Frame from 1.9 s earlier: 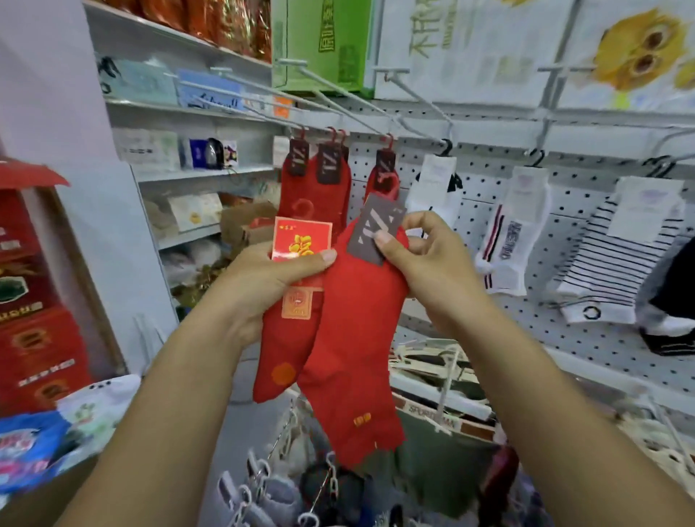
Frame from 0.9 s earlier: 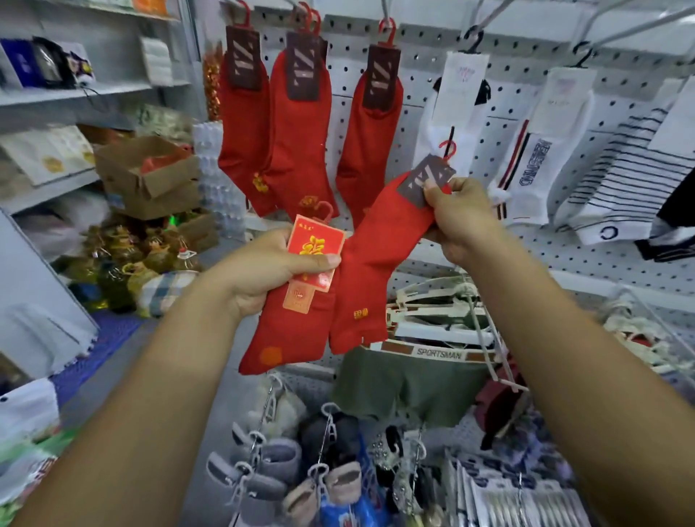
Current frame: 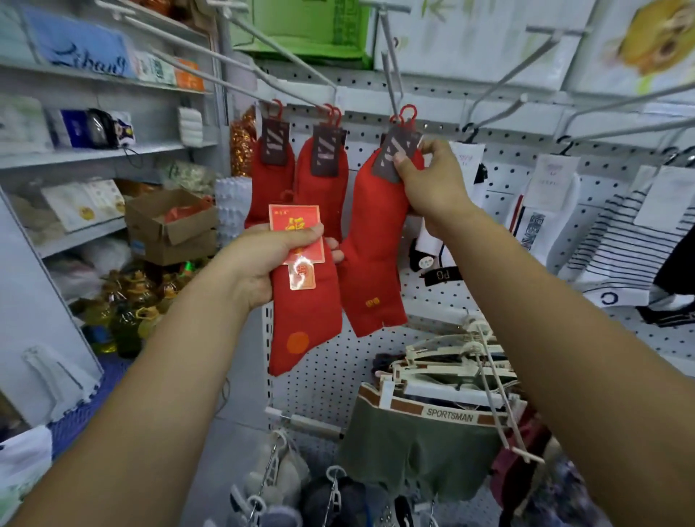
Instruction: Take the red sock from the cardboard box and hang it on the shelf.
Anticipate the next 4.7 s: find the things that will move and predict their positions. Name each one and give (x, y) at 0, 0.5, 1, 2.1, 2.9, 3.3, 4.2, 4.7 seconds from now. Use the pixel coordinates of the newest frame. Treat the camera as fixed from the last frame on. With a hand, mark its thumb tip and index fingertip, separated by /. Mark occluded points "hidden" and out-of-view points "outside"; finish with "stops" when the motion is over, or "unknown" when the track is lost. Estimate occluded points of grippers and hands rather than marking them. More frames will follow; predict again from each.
red socks with red and gold label: (304, 291) (323, 284) (418, 309) outside outside outside outside hidden
red socks with gray label and small gold lettering: (375, 239) (382, 230) (376, 276) stops
left hand: (326, 236)/(326, 234) (340, 226)/(340, 231) (405, 219)/(419, 229) outside outside outside outside outside
right hand: (394, 152)/(407, 154) (388, 156)/(398, 154) (468, 214)/(457, 235) outside outside outside outside outside

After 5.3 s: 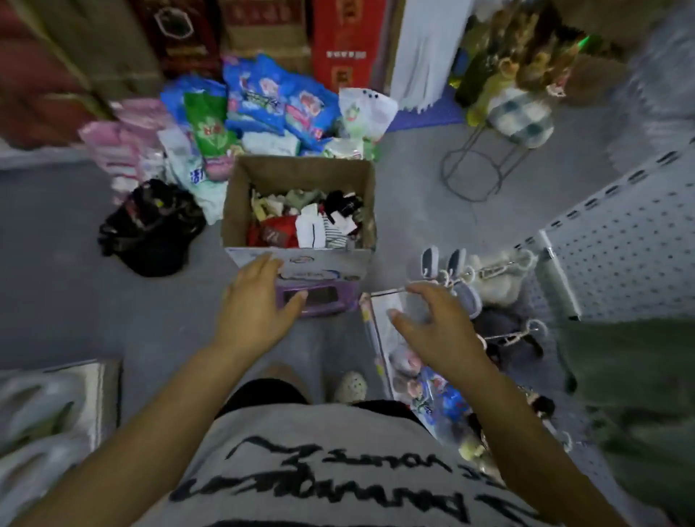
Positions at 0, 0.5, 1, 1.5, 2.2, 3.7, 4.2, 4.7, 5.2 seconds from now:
red socks with gray label and gold crown emblem: hidden hidden hidden hidden hidden (412, 212) outside stops
red socks with gray label and gold diamond emblem: hidden hidden hidden hidden hidden (275, 82) (386, 145) (611, 325) outside
left hand: (305, 293)/(279, 265) (227, 245)/(202, 234) (225, 221)/(224, 232) (222, 221)/(223, 233) (252, 188)/(263, 202) (285, 8)/(275, 20) (453, 29)/(434, 53) outside outside
right hand: (392, 312)/(402, 294) (313, 217)/(325, 216) (271, 221)/(280, 220) (274, 227)/(280, 233) (267, 199)/(269, 211) (386, 74)/(366, 96) (566, 133)/(529, 178) outside outside

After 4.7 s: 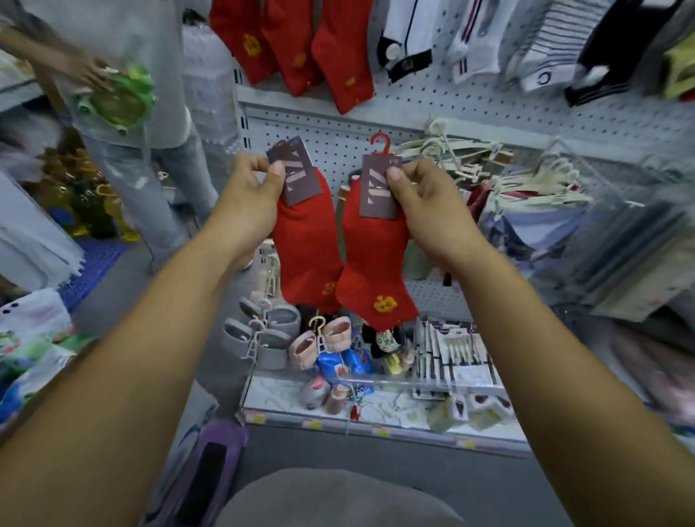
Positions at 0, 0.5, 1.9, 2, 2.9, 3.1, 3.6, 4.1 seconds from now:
red socks with gray label and gold crown emblem: (241, 30) (241, 30) outside outside outside outside stops
red socks with gray label and gold diamond emblem: (307, 234) (320, 194) (162, 28) (161, 27) (173, 47) (181, 42) (240, 77) outside
left hand: (276, 158)/(273, 165) (305, 138)/(295, 135) outside outside outside outside outside outside
right hand: (390, 167)/(393, 186) (397, 138)/(396, 149) outside outside outside outside (259, 16)/(256, 26) outside

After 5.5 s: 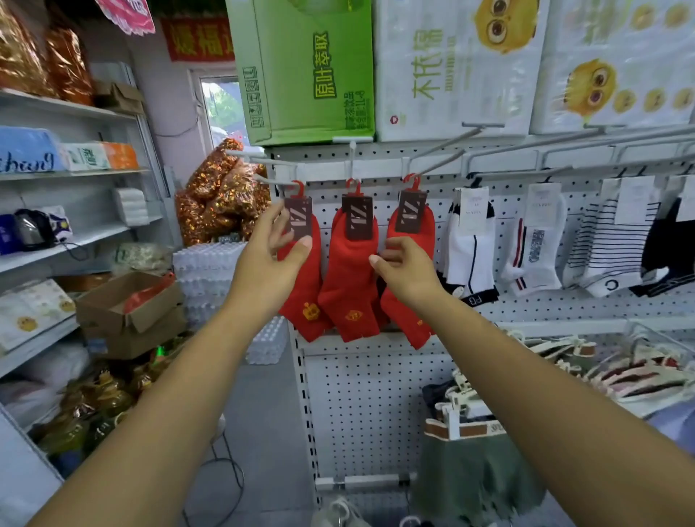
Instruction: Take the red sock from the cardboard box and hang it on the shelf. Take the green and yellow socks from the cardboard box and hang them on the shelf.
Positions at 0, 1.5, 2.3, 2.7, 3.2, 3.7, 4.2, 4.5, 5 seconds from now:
right hand: (371, 257)/(384, 244) outside outside outside outside outside outside outside outside

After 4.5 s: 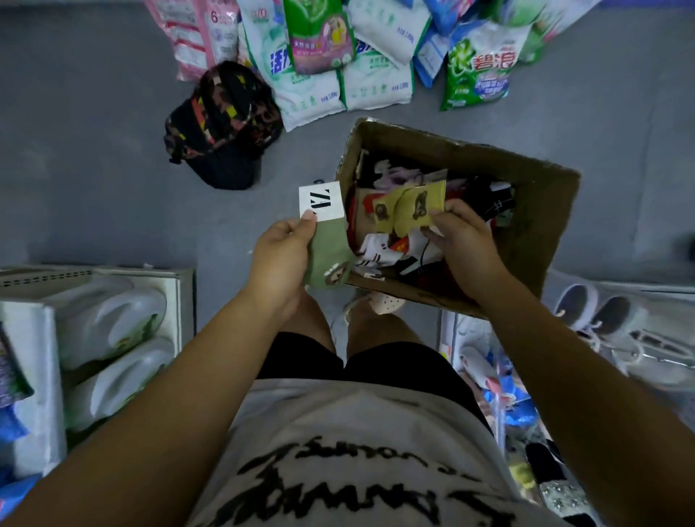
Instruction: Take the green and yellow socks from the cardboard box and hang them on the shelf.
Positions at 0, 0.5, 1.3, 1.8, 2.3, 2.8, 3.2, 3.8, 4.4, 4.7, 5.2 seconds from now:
green bear socks: (327, 239) (409, 298) outside outside outside outside outside hidden hidden hidden hidden
yellow bear socks: (410, 208) (517, 357) outside outside outside outside outside hidden hidden hidden hidden
left hand: (312, 216)/(321, 232) (419, 268)/(437, 284) outside outside outside outside outside unknown
right hand: (428, 217)/(434, 225) (563, 397)/(558, 371) outside outside outside outside outside unknown

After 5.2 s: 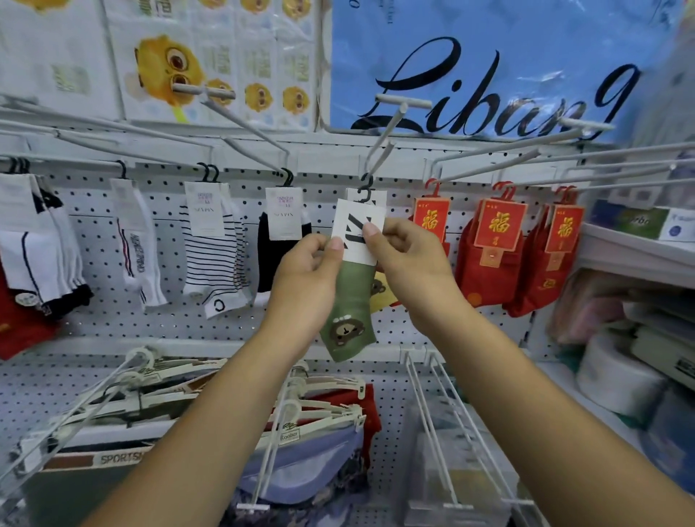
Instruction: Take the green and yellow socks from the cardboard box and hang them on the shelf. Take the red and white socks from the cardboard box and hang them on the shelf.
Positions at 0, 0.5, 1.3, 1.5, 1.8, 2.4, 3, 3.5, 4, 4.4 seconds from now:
green bear socks: (353, 283) (365, 252) (355, 251) (355, 251) (355, 251) hidden hidden hidden hidden hidden
left hand: (338, 237)/(350, 251) (294, 187)/(269, 159) (273, 221)/(263, 172) (272, 281)/(268, 235) (233, 430)/(235, 375) unknown
right hand: (368, 223)/(364, 236) (377, 200)/(378, 196) (369, 227)/(393, 209) (342, 279)/(367, 248) (295, 434)/(322, 373) unknown

